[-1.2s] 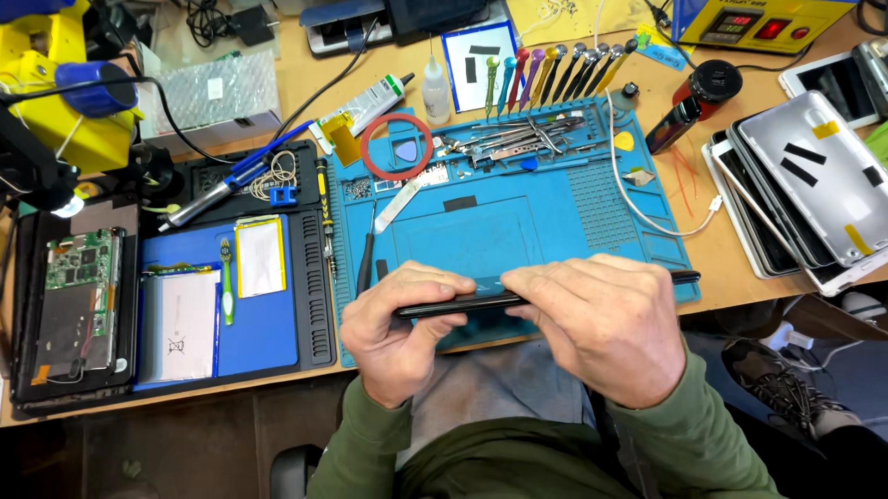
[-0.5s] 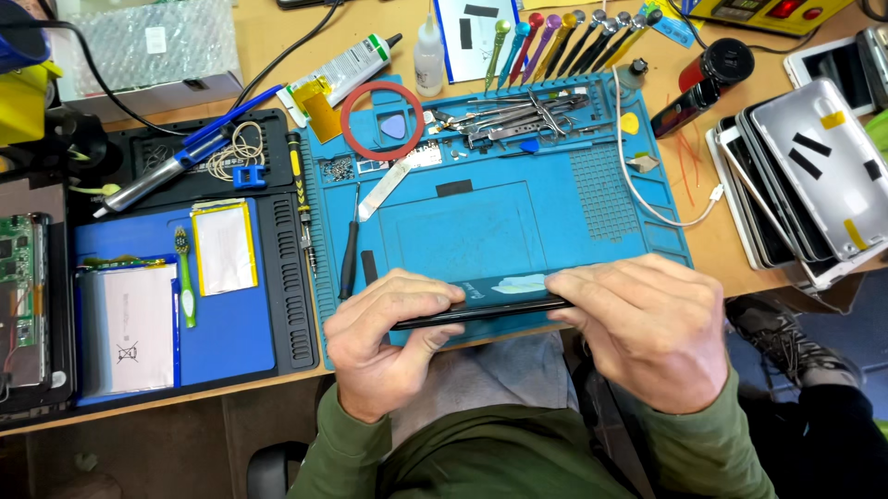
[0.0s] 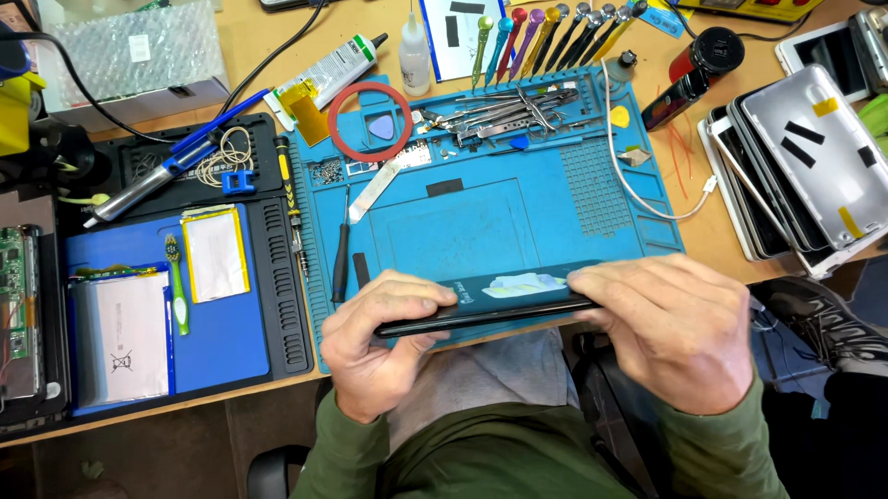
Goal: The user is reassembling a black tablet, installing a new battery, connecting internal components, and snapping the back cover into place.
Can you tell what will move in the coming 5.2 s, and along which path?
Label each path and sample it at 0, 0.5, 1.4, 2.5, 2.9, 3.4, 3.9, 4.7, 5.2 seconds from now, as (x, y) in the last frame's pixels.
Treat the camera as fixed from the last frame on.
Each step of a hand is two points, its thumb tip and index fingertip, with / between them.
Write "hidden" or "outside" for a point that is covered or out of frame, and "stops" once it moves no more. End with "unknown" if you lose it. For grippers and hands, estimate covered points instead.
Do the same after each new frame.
black tablet: (527, 298) (550, 299) (520, 291) (477, 208) (509, 195) (501, 199) (485, 210) (477, 228) (749, 326)
left hand: (442, 327)/(434, 310) (476, 324)/(498, 307) (443, 298)/(419, 287) (429, 291)/(433, 243) (422, 248)/(444, 213) (415, 227)/(449, 207) (396, 218)/(423, 203) (430, 247)/(423, 218) (741, 357)/(719, 294)
right hand: (578, 292)/(574, 281) (611, 314)/(608, 294) (491, 315)/(451, 309) (565, 202)/(585, 154) (614, 188)/(643, 132) (589, 187)/(613, 144) (530, 280)/(540, 219) (504, 350)/(511, 290) (662, 458)/(727, 401)

